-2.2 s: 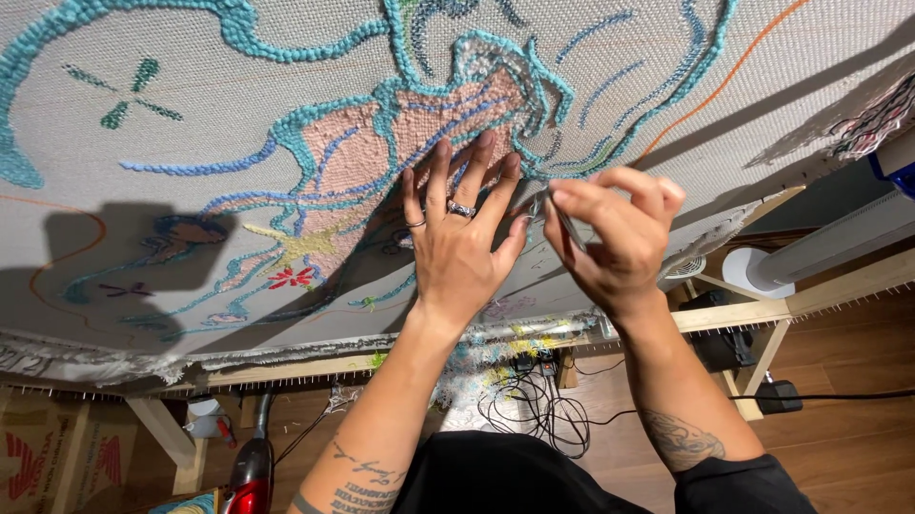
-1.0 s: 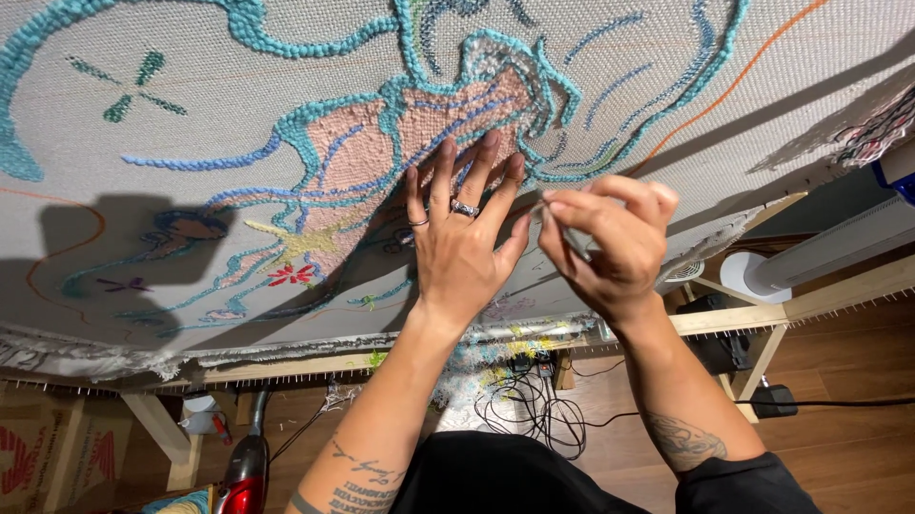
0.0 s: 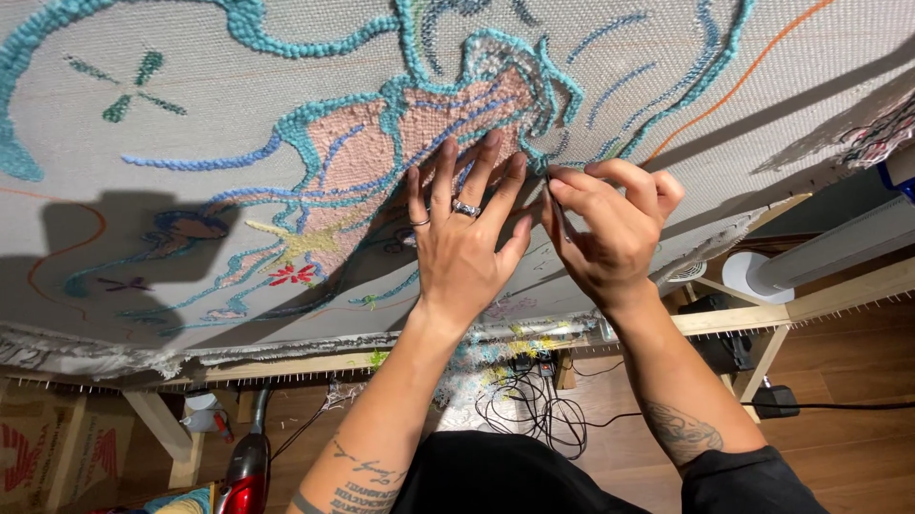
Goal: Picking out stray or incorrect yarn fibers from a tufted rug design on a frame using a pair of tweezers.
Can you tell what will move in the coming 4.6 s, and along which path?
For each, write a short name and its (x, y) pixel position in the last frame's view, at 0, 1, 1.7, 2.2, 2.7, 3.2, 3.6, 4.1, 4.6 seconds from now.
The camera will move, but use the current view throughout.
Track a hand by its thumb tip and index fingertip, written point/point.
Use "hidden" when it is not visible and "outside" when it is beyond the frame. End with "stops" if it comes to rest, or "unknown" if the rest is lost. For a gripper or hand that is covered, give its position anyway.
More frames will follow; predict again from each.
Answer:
metal tweezers: (559, 210) (564, 240) (565, 237) (562, 210) (564, 212) (566, 235) (563, 215) (559, 205) (581, 231)
right hand: (543, 187)/(549, 186) (536, 218)/(541, 221) (538, 208)/(543, 213) (543, 175)/(551, 182) (542, 185)/(554, 188) (539, 208)/(547, 213) (542, 184)/(550, 191) (539, 178)/(548, 181) (547, 202)/(556, 205)

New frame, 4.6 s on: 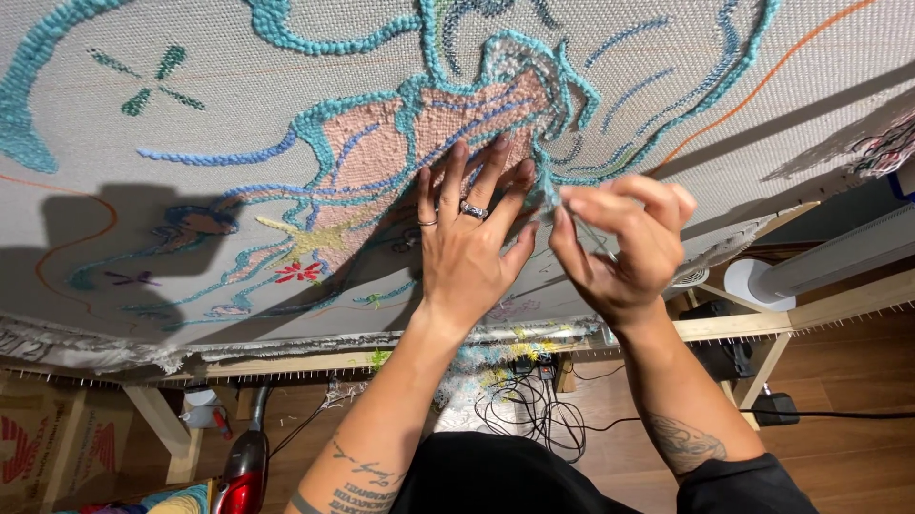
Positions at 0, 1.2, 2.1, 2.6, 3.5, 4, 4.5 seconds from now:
metal tweezers: (588, 231) (581, 228) (573, 216) (562, 204) (565, 212) (555, 203) (552, 227)
left hand: (534, 221)/(533, 167) (534, 223)/(534, 168) (540, 233)/(524, 218) (533, 183)/(538, 145) (523, 169)/(536, 126) (523, 170)/(534, 122) (517, 174)/(532, 122)
right hand: (555, 202)/(564, 205) (547, 204)/(562, 206) (548, 199)/(560, 193) (551, 189)/(553, 186) (552, 193)/(551, 189) (546, 186)/(548, 180) (534, 206)/(535, 204)

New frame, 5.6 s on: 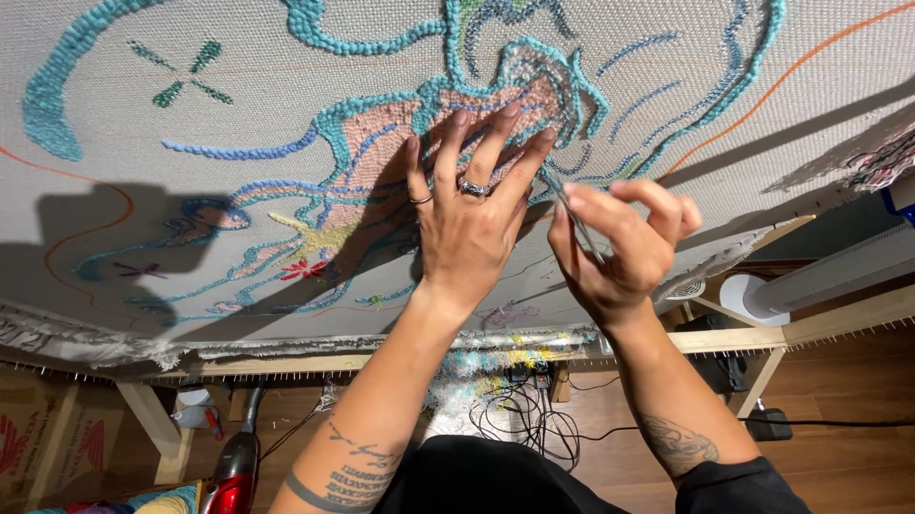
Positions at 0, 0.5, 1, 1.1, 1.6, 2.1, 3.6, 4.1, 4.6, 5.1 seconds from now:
metal tweezers: (578, 223) (565, 201) (563, 201) (565, 204) (575, 209) (583, 208) (606, 198) (589, 183) (601, 197) (596, 216)
right hand: (566, 203)/(569, 201) (555, 183)/(557, 180) (554, 187)/(560, 181) (554, 182)/(558, 182) (562, 194)/(574, 194) (563, 186)/(577, 182) (565, 190)/(581, 187) (563, 176)/(575, 171) (570, 187)/(587, 181) (554, 210)/(577, 204)

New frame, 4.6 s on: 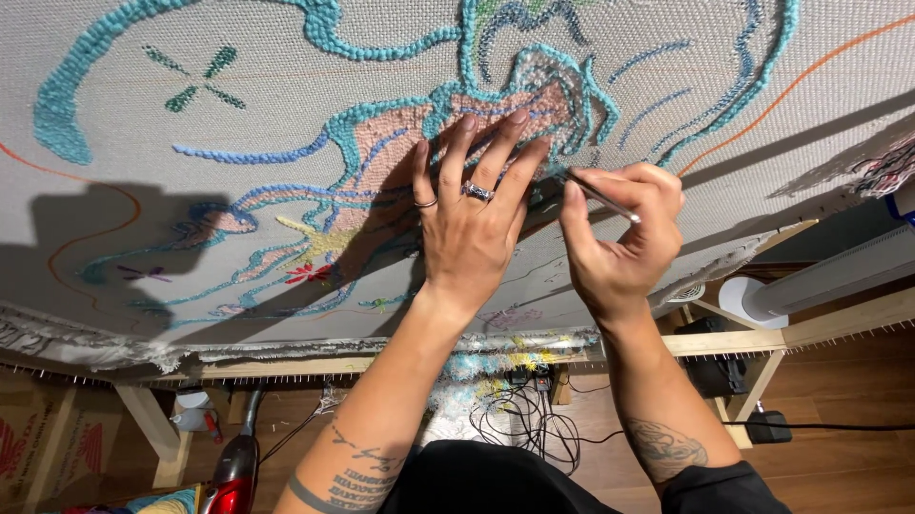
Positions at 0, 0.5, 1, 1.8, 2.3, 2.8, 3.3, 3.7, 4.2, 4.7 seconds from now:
metal tweezers: (602, 198) (598, 218) (601, 197) (617, 209) (602, 201) (589, 196) (587, 177) (611, 195) (600, 180) (585, 177)
left hand: (528, 181)/(542, 136) (530, 187)/(543, 138) (542, 213)/(523, 222) (554, 220)/(538, 164) (549, 224)/(524, 228) (539, 213)/(537, 147) stops
right hand: (572, 188)/(589, 183) (555, 211)/(578, 206) (573, 185)/(586, 176) (572, 212)/(594, 204) (574, 195)/(589, 183) (553, 186)/(567, 177) (561, 175)/(575, 165) (571, 187)/(591, 182) (566, 176)/(581, 165) (559, 174)/(571, 167)

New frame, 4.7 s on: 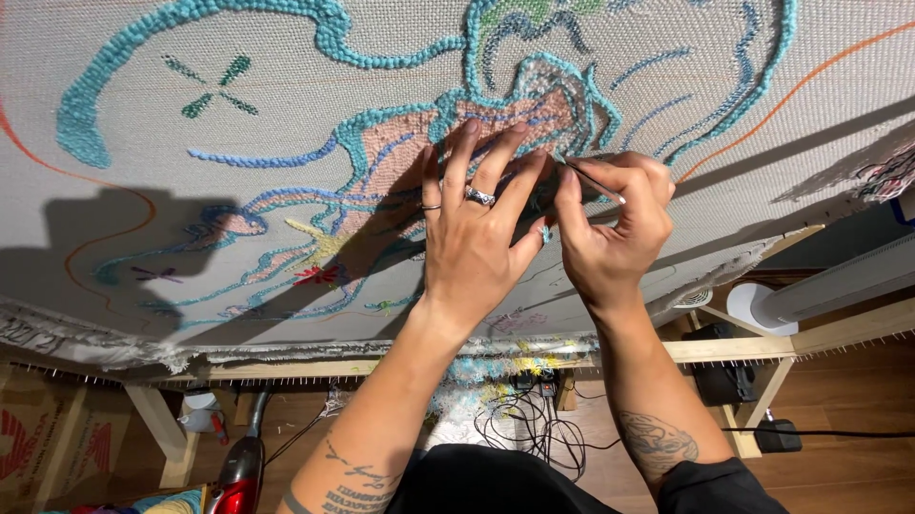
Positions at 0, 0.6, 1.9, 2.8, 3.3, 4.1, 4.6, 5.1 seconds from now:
metal tweezers: (593, 183) (618, 212) (588, 196) (589, 226) (630, 222) (610, 220) (594, 195) (607, 207)
left hand: (544, 220)/(542, 153) (539, 210)/(529, 217) (541, 217)/(536, 193) (546, 218)/(537, 198) (544, 215)/(543, 212) (554, 223)/(539, 154) stops
right hand: (567, 179)/(580, 173) (584, 205)/(606, 194) (564, 180)/(574, 181) (565, 199)/(573, 202) (592, 214)/(618, 205) (572, 204)/(590, 203) (566, 182)/(576, 176) (581, 193)/(596, 190)

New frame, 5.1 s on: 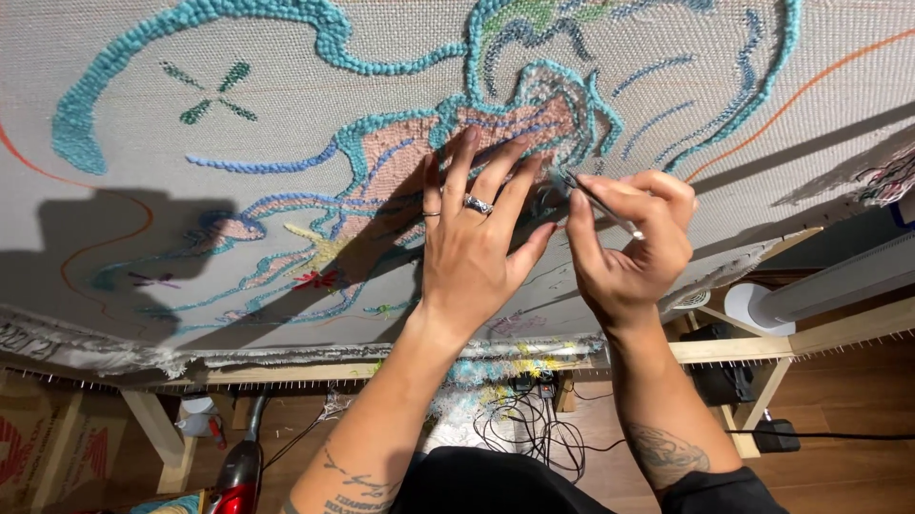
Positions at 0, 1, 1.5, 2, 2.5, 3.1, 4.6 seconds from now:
metal tweezers: (605, 208) (587, 205) (588, 198) (587, 211) (603, 228) (639, 225) (618, 201)
left hand: (551, 225)/(540, 156) (543, 226)/(538, 154) (545, 227)/(537, 156) (545, 222)/(529, 163) (546, 229)/(534, 161) (561, 180)/(540, 170) (571, 233)/(552, 218)
right hand: (579, 195)/(594, 191) (559, 191)/(567, 189) (565, 184)/(576, 184) (560, 191)/(576, 188) (567, 220)/(584, 217) (604, 209)/(630, 202) (598, 172)/(611, 170)

